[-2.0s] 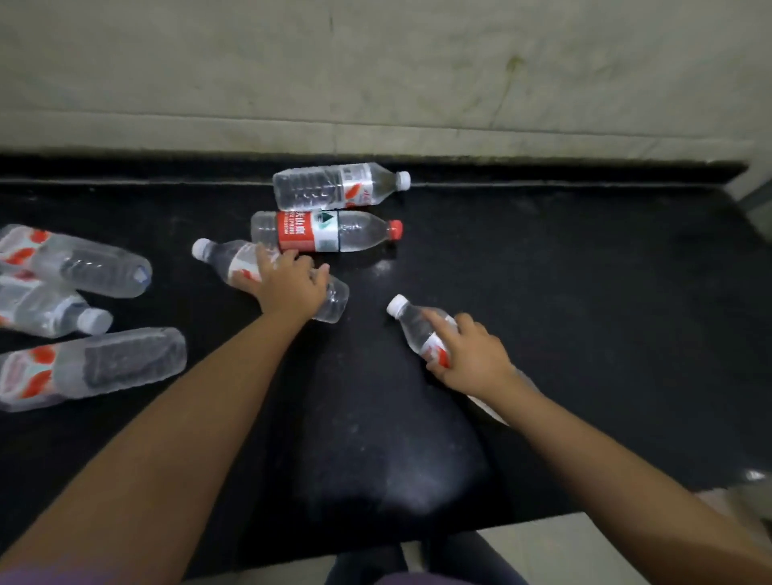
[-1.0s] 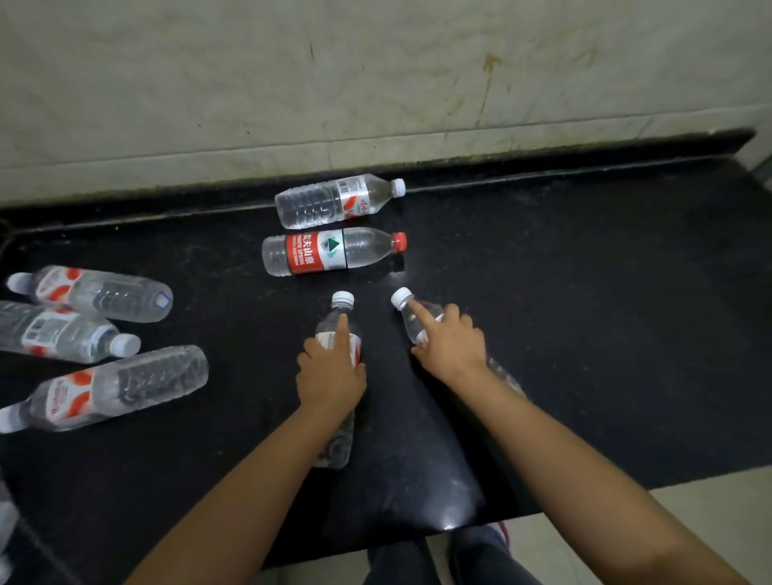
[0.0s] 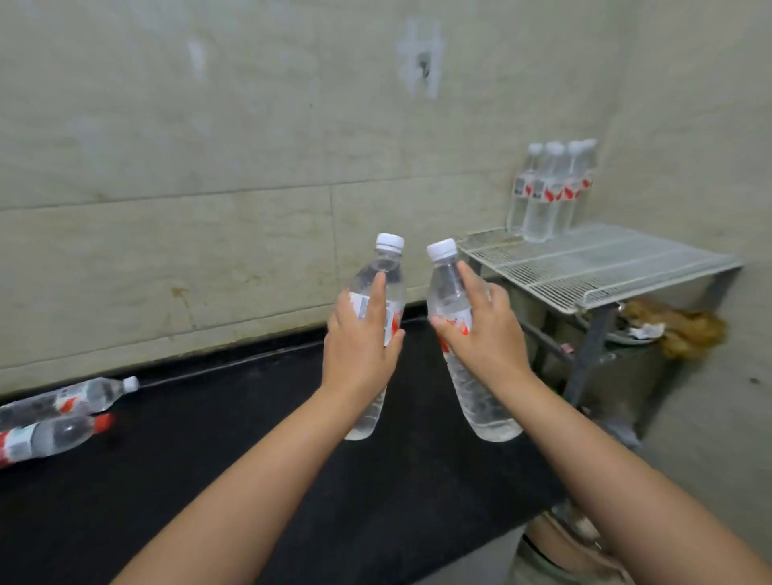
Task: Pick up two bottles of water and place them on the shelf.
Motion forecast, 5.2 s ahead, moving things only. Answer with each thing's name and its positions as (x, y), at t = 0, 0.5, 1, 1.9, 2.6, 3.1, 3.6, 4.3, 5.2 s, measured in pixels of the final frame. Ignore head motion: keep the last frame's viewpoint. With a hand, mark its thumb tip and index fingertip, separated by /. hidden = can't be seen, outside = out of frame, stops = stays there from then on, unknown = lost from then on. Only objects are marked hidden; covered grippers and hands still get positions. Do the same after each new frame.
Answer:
clear water bottle with white cap: (373, 338) (540, 218) (601, 190) (652, 172) (627, 185) (632, 186) (629, 185) (642, 173) (627, 175)
clear water bottle with white cap: (470, 341) (623, 222) (637, 203) (644, 187) (635, 196) (635, 195) (635, 195) (651, 179) (620, 183)
left hand: (400, 323)/(375, 265) (545, 228)/(533, 182) (591, 193)/(580, 155) (619, 153)/(584, 141) (590, 164)/(586, 155) (610, 166)/(594, 161) (597, 168)/(583, 152) (621, 147)/(607, 133) (604, 153)/(593, 144)
right hand: (432, 314)/(458, 254) (597, 199)/(631, 148) (625, 182)/(651, 153) (636, 140)/(629, 139) (618, 158)/(606, 159) (615, 157)/(631, 159) (619, 158)/(620, 164) (645, 143)/(634, 137) (609, 152)/(598, 142)

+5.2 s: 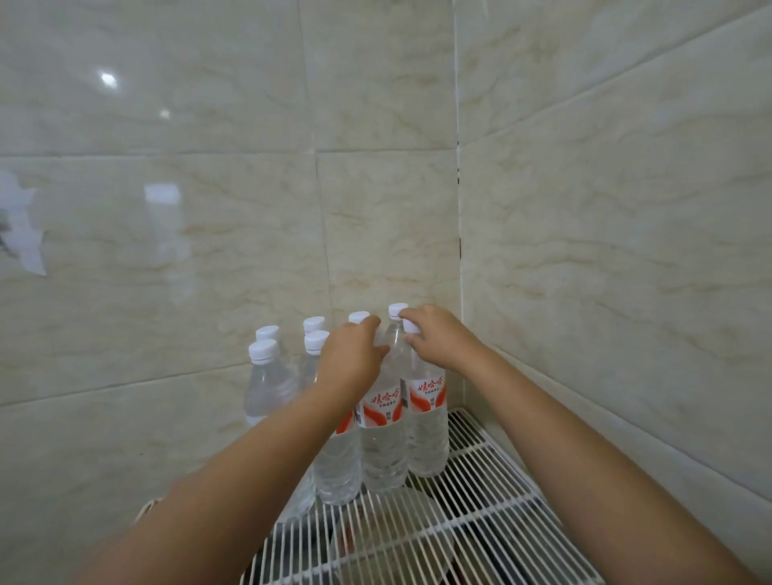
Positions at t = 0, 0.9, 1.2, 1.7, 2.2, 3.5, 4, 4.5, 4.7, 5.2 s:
clear water bottle with white cap: (381, 413) (390, 395) stops
left hand: (385, 337)/(374, 318) outside unknown
right hand: (407, 332)/(397, 309) outside unknown

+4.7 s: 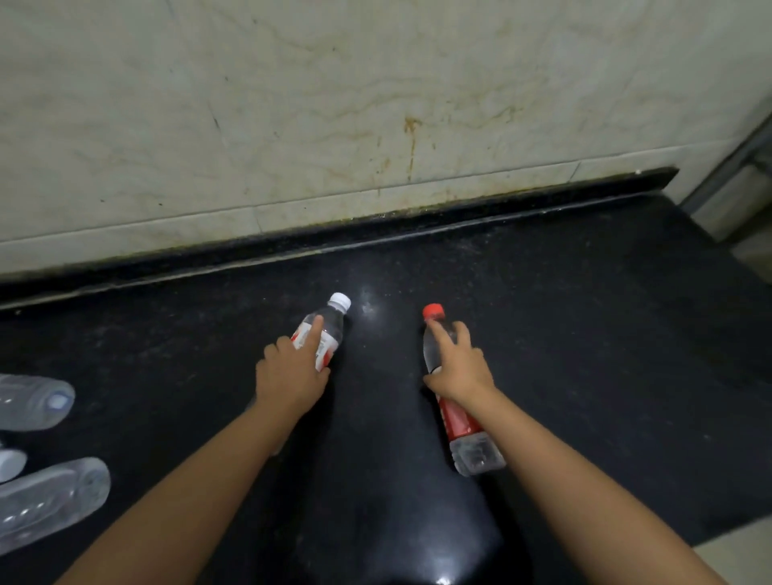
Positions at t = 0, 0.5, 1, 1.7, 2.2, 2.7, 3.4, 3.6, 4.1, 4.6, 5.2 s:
clear water bottle with white cap: (304, 362) (629, 346) outside outside outside outside outside outside outside outside outside
red-capped water bottle with red label: (458, 390) outside outside outside outside outside outside outside outside outside outside
left hand: (330, 364)/(314, 310) (705, 339)/(689, 262) outside outside outside outside outside outside outside outside outside
right hand: (432, 374)/(431, 317) (765, 372)/outside outside outside outside outside outside outside outside outside outside

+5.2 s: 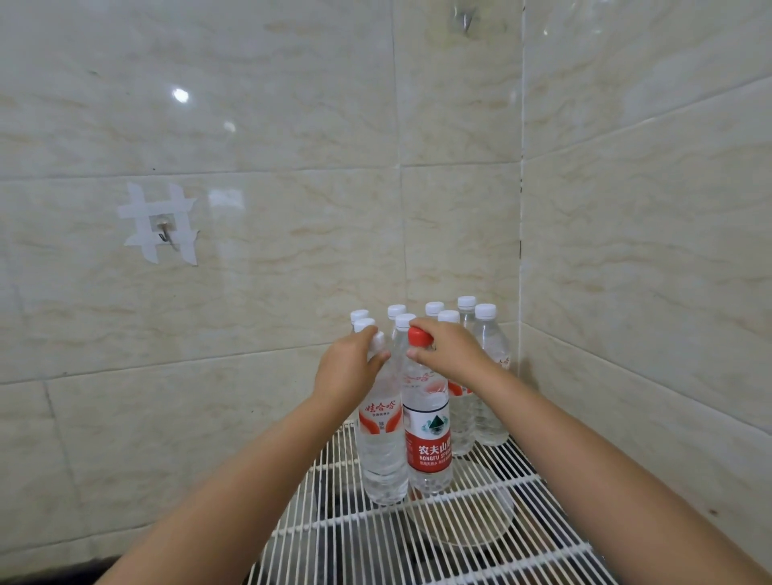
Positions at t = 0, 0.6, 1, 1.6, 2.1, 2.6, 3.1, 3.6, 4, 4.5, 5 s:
left hand: (387, 345)/(374, 319) (268, 409)/(268, 398) outside unknown
right hand: (406, 348)/(405, 322) (334, 372)/(337, 356) outside unknown

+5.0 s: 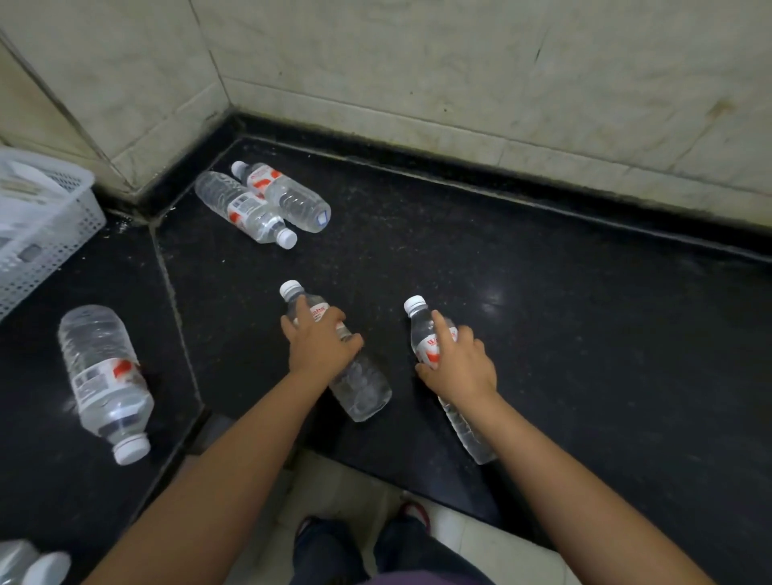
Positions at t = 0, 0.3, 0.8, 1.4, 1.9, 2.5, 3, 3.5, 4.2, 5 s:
clear water bottle with white cap: (337, 351) (335, 368) (335, 364) (518, 376) outside hidden hidden hidden hidden hidden
clear water bottle with white cap: (449, 378) (449, 377) (447, 376) (694, 489) outside hidden hidden hidden hidden hidden
left hand: (358, 336)/(345, 315) (359, 373)/(354, 307) (361, 353)/(355, 304) (579, 388)/(599, 319) outside unknown
right hand: (416, 362)/(436, 306) (412, 364)/(429, 308) (416, 364)/(431, 311) (689, 453)/outside unknown

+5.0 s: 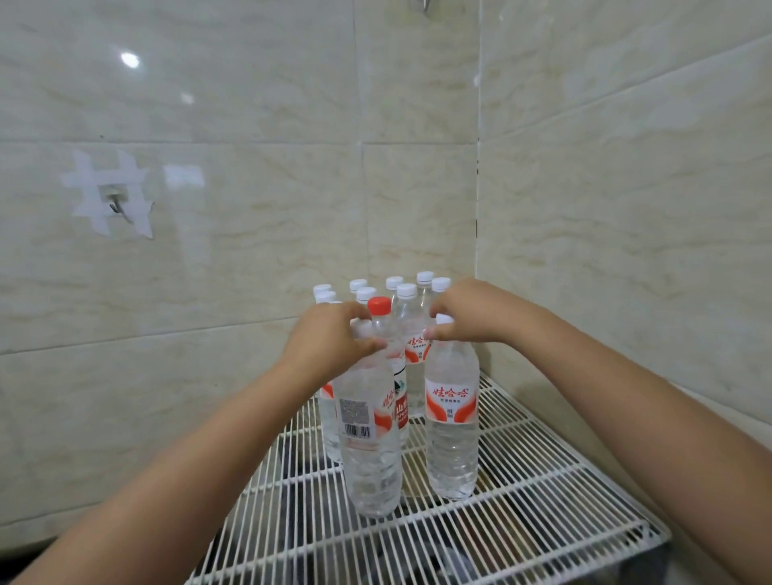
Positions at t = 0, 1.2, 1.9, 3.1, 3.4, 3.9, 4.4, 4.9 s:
clear water bottle with white cap: (368, 420) (427, 368) (423, 380) hidden hidden hidden hidden hidden
clear water bottle with white cap: (451, 408) (469, 359) (464, 373) hidden hidden hidden hidden hidden
left hand: (385, 335)/(370, 307) (431, 301)/(429, 291) (437, 320)/(424, 304) outside unknown
right hand: (420, 331)/(431, 319) (457, 307)/(446, 287) (449, 322)/(446, 296) outside unknown

